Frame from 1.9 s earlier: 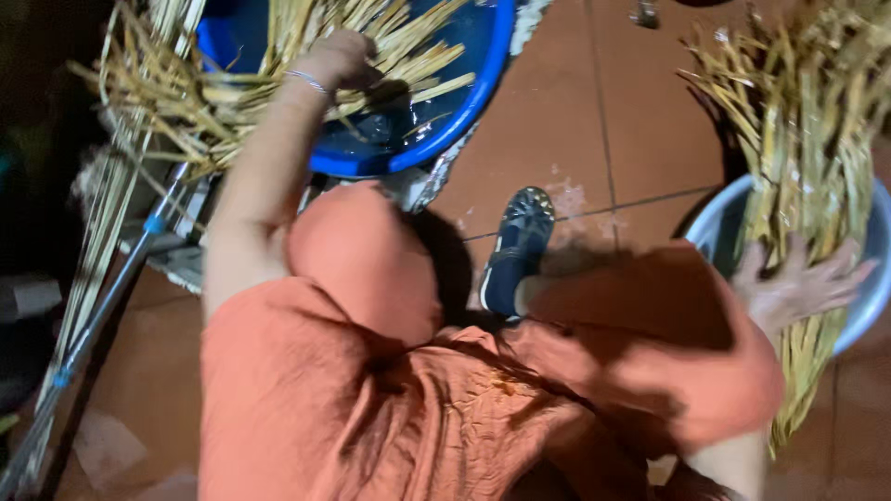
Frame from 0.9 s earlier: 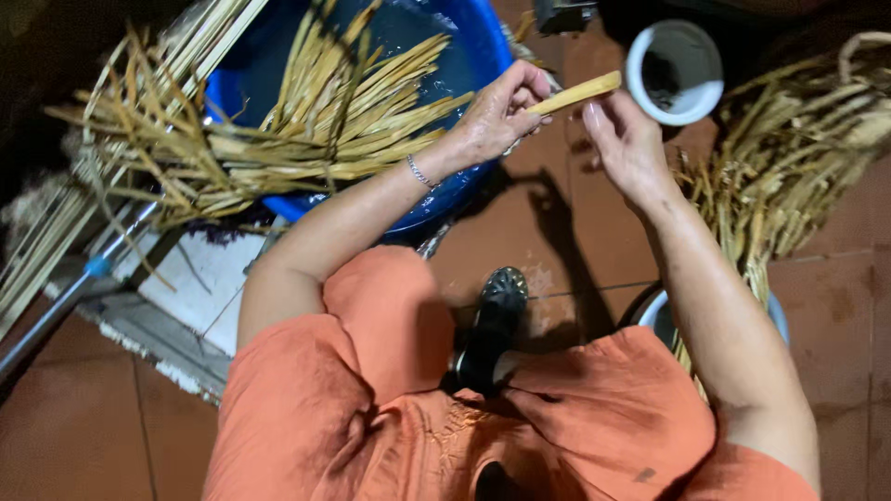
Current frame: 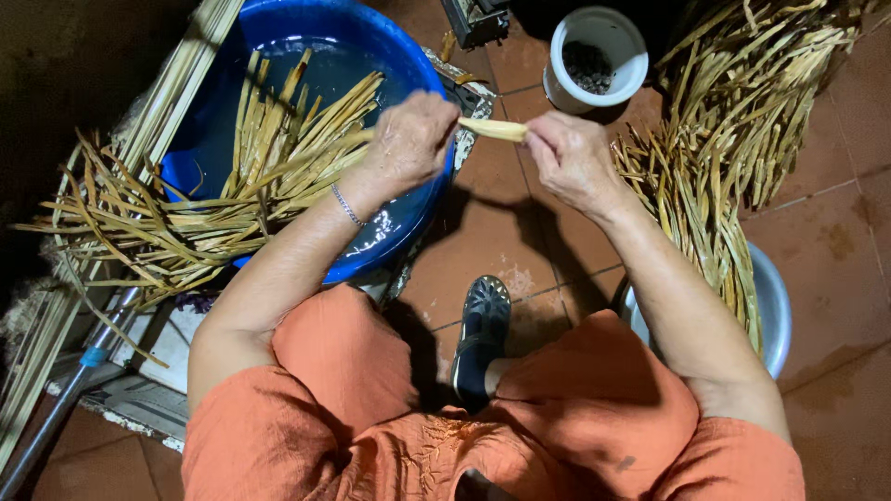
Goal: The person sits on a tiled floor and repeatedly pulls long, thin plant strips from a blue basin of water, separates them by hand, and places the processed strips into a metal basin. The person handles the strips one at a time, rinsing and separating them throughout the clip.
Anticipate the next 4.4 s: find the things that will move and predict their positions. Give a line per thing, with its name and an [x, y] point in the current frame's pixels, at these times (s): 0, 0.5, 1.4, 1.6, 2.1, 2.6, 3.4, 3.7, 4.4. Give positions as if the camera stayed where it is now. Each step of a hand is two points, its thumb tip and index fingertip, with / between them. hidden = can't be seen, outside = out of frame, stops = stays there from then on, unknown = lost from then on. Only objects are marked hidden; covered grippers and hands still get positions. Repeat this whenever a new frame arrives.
long tan plant strip: [480, 127] [472, 125] [490, 158] [492, 158] [489, 153] [470, 147] [474, 144] [476, 152] [491, 171]
left hand: [449, 135]/[453, 124] [463, 133]/[461, 110] [488, 177]/[497, 138] [488, 171]/[493, 139] [489, 148]/[493, 149] [454, 157]/[459, 142] [452, 147]/[453, 159] [457, 152]/[453, 137] [484, 188]/[495, 147]
right hand: [529, 136]/[527, 137] [507, 153]/[503, 139] [500, 155]/[505, 151] [501, 157]/[509, 158] [499, 162]/[500, 160] [538, 141]/[532, 106] [515, 157]/[513, 151] [509, 166]/[509, 163] [503, 157]/[511, 165]

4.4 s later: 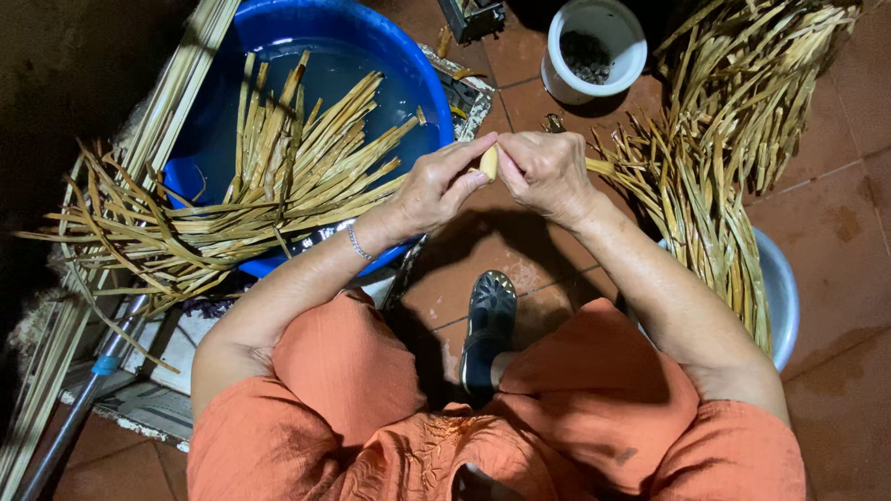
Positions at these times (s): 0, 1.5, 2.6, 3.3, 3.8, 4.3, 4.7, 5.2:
long tan plant strip: [489, 161] [497, 118] [479, 205] [545, 124] [556, 119] [579, 128] [586, 119] [572, 103]
long tan plant strip: hidden hidden [442, 134] [525, 132] [526, 144] [553, 166] [581, 149] [574, 109]
left hand: [482, 179]/[492, 137] [425, 164]/[423, 162] [448, 140]/[450, 119] [515, 135]/[515, 158] [506, 153]/[505, 168] [486, 184]/[482, 195] [420, 198]/[418, 209] [362, 206]/[375, 182]
right hand: [501, 146]/[509, 155] [664, 36]/[651, 38] [507, 105]/[509, 104] [601, 61]/[580, 60] [670, 50]/[666, 39] [794, 101]/[778, 81] [823, 83]/[805, 82] [722, 92]/[711, 85]

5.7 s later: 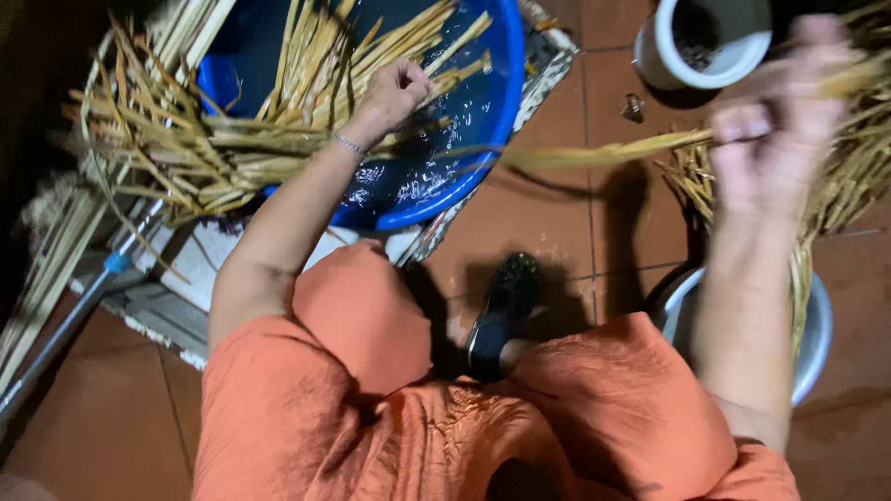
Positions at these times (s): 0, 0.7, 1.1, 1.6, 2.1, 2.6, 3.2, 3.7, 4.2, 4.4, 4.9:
long tan plant strip: [626, 150] [597, 166] [609, 179] [597, 169] [599, 135] [605, 135] [647, 107] [557, 140] [545, 169] [535, 175] [551, 168]
long tan plant strip: [607, 147] [541, 213] [568, 225] [552, 209] hidden hidden hidden hidden hidden hidden hidden
long tan plant strip: [411, 81] [521, 140] [555, 124] [568, 113] [615, 110] [576, 160] [614, 133] [510, 183] [501, 225] [495, 236] [502, 224]
long tan plant strip: hidden hidden hidden hidden hidden hidden hidden hidden [406, 86] [483, 108] [551, 120]
left hand: [426, 84]/[423, 81] [544, 156]/[545, 125] [554, 128]/[539, 130] [580, 120]/[576, 117] [634, 106]/[615, 138] [571, 173]/[552, 188] [444, 168]/[438, 170] [353, 110]/[355, 87] [419, 83]/[423, 69] [468, 121]/[474, 108] [559, 120]/[558, 139]
right hand: [781, 79]/[783, 56] [630, 79]/[634, 87] [612, 99]/[630, 63] [610, 83]/[598, 85] [698, 53]/[671, 56] [792, 93]/[779, 85] [874, 83]/[850, 68] [656, 62]/[629, 60] [580, 81]/[573, 85] [568, 94]/[555, 83] [591, 98]/[567, 91]

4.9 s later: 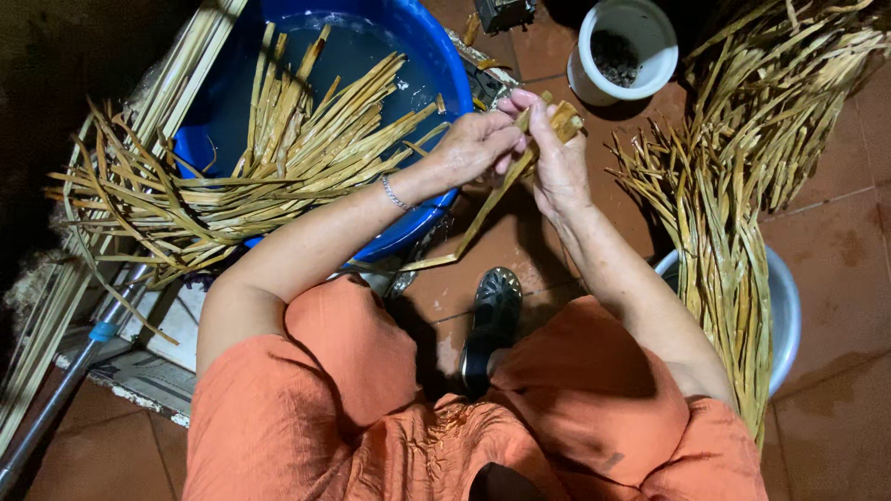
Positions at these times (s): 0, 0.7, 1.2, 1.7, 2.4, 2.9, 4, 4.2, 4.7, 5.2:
long tan plant strip: [512, 174] [538, 151] [557, 148] [584, 151] [540, 143] [502, 173] [506, 190] [508, 189] [509, 195] [530, 163]
long tan plant strip: [508, 132] [518, 149] [518, 167] [535, 177] [514, 133] hidden hidden hidden hidden hidden
long tan plant strip: hidden hidden hidden hidden hidden [334, 155] [458, 204] [466, 200] [497, 163] [519, 162]
left hand: [516, 132]/[517, 149] [504, 155]/[503, 176] [494, 181]/[492, 202] [462, 199]/[458, 215] [343, 202]/[343, 196] [341, 170]/[340, 161] [441, 214]/[447, 208] [451, 196]/[467, 197] [496, 167]/[495, 176] [514, 163]/[515, 185]
right hand: [539, 109]/[518, 105] [611, 81]/[587, 82] [664, 96]/[647, 89] [720, 124]/[705, 114] [614, 104]/[602, 93] [548, 125]/[536, 127] [554, 114]/[539, 106] [537, 127]/[526, 116] [523, 137]/[503, 131] [574, 105]/[555, 108]

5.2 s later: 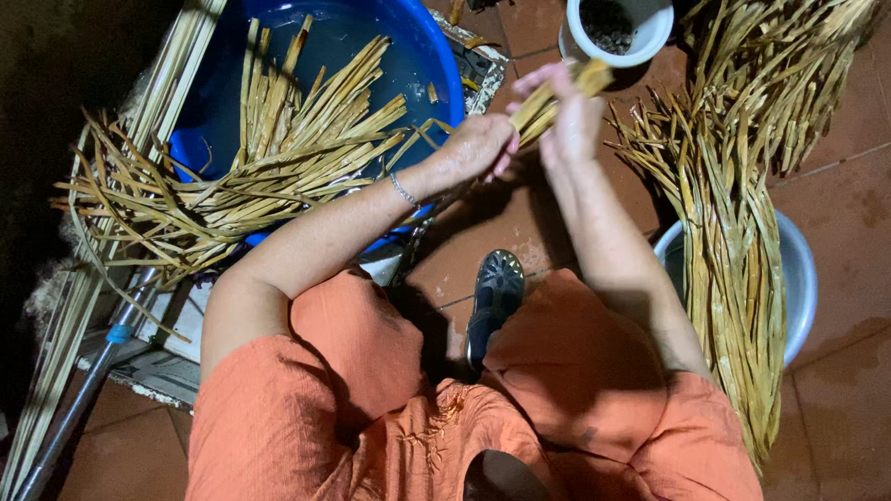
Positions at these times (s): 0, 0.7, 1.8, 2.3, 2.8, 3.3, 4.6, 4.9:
long tan plant strip: [526, 128] [576, 111] [581, 90] [442, 154] [467, 169] [508, 154] [536, 135] [557, 128]
long tan plant strip: [515, 128] [530, 151] [523, 118] hidden hidden hidden hidden hidden
long tan plant strip: hidden hidden hidden hidden [361, 94] [475, 144] [497, 159] [506, 166]
left hand: [509, 129]/[512, 152] [499, 168]/[493, 186] [369, 187]/[371, 185] [339, 140]/[333, 125] [370, 91]/[375, 71] [442, 183]/[459, 158] [480, 165]/[480, 187] [473, 179]/[472, 199]
right hand: [569, 63]/[550, 68] [698, 56]/[692, 52] [756, 30]/[728, 28] [455, 134]/[447, 137] [492, 94]/[484, 101] [563, 81]/[547, 70] [608, 66]/[589, 71] [671, 67]/[653, 68]

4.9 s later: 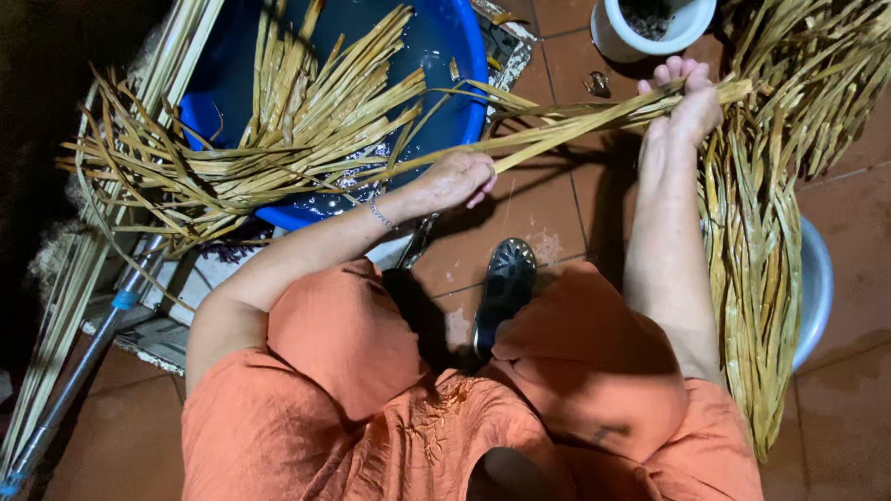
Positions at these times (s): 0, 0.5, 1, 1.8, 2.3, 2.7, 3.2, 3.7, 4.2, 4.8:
long tan plant strip: [578, 120] [621, 121] [597, 103] [531, 129] [501, 155] [515, 155] [531, 157] [516, 149] [551, 162] [531, 176]
long tan plant strip: [522, 154] [561, 149] [553, 121] hidden hidden hidden hidden hidden hidden hidden
long tan plant strip: hidden hidden hidden [352, 98] [471, 110] [512, 106] [547, 111] [541, 115] [498, 93] [502, 89]
left hand: [488, 166]/[484, 186] [460, 175]/[457, 190] [389, 179]/[390, 171] [364, 103]/[337, 89] [461, 115]/[465, 123] [512, 106]/[518, 118] [555, 120]/[550, 125] [561, 108]/[561, 136] [494, 102]/[491, 95] [483, 80]/[489, 76]
right hand: [705, 63]/[686, 62] [769, 90]/[764, 86] [762, 57]/[729, 55] [625, 64]/[610, 69] [554, 80]/[538, 67] [559, 86]/[545, 71] [578, 93]/[573, 85] [597, 65]/[579, 75] [628, 66]/[649, 30] [554, 113]/[551, 109]

